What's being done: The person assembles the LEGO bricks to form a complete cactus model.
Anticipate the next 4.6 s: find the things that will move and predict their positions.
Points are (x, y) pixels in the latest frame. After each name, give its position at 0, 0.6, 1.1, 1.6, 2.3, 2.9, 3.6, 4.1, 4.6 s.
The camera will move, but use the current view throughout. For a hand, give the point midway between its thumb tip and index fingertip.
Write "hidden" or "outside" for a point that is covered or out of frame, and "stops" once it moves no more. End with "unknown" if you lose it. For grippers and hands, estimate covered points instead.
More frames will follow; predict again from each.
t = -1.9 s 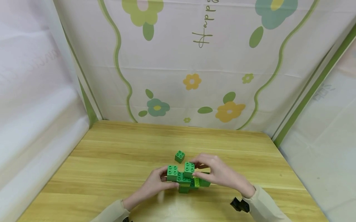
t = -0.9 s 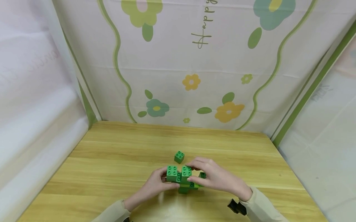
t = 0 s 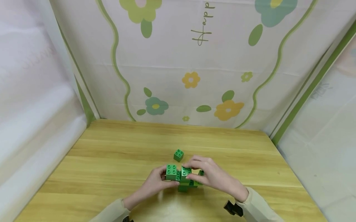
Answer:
green 2x2 LEGO brick: (179, 155) (179, 155) (179, 155) (179, 155) (179, 155) (179, 155) (179, 155) (180, 153) (184, 151)
right hand: (184, 175) (185, 175) (187, 170) (191, 159) (186, 153) (182, 155) (178, 157) (180, 156) (185, 152)

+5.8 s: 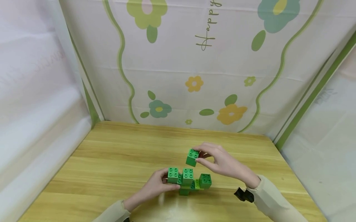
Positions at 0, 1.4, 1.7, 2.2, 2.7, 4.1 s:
green 2x2 LEGO brick: (192, 157) (189, 169) stops
right hand: (194, 157) (188, 171) (188, 172) (187, 172) (188, 172) (198, 170)

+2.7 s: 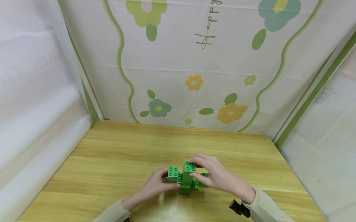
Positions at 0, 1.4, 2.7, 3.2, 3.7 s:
right hand: (188, 171) (198, 169) (207, 181) (206, 179) (206, 177)

